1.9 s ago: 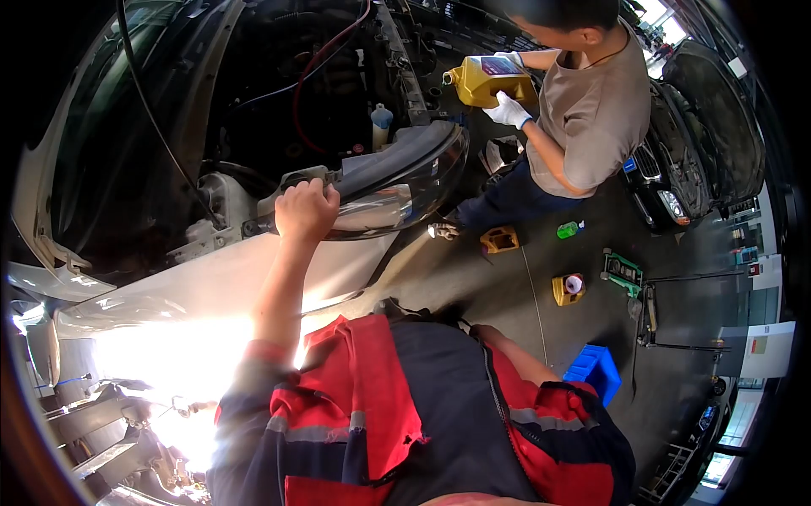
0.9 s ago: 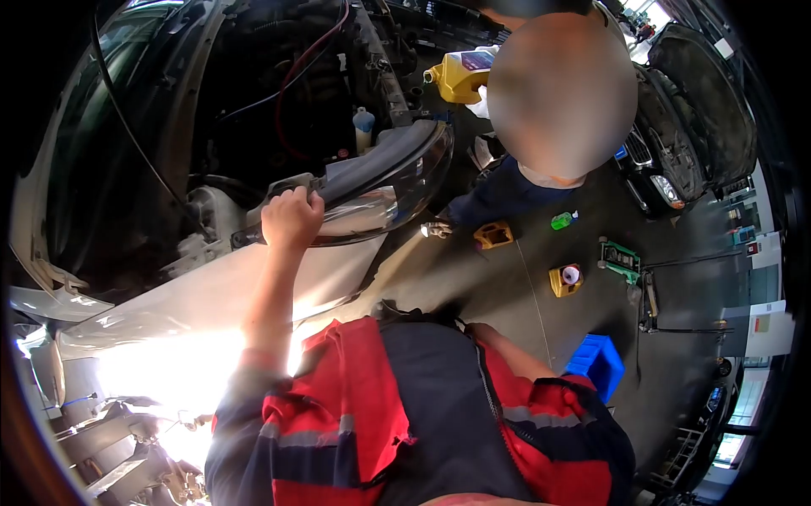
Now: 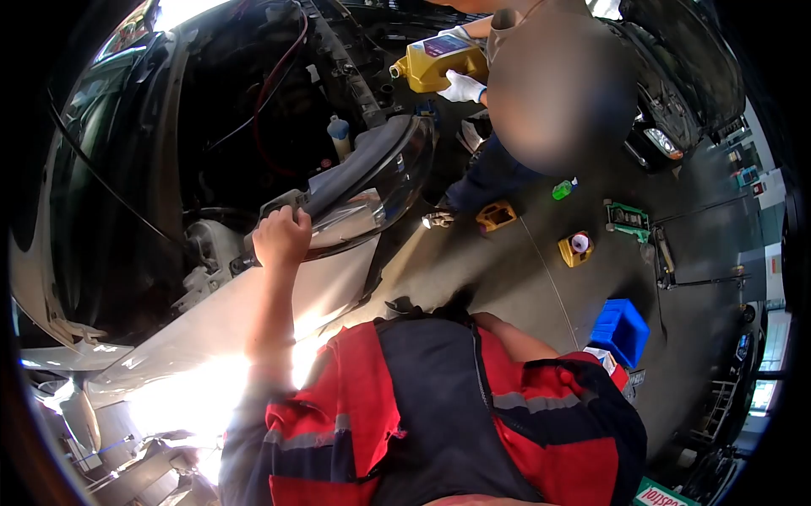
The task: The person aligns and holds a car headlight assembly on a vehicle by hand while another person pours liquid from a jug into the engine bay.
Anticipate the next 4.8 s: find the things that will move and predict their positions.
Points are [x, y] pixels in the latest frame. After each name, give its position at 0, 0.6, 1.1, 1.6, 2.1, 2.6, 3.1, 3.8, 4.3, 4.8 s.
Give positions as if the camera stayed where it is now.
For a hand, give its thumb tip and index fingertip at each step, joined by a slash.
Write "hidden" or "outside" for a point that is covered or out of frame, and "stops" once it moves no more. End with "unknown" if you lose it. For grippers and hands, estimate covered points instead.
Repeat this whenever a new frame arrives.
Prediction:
car headlight assembly: [364, 188] [378, 188] [380, 184] [381, 183] [376, 186] stops
right hand: [462, 328]/[465, 325] [481, 327]/[482, 325] [501, 365]/[501, 363] [503, 368]/[504, 365] [496, 361]/[495, 357] [489, 356]/[487, 352] [492, 358]/[493, 356] [489, 353]/[490, 347] stops

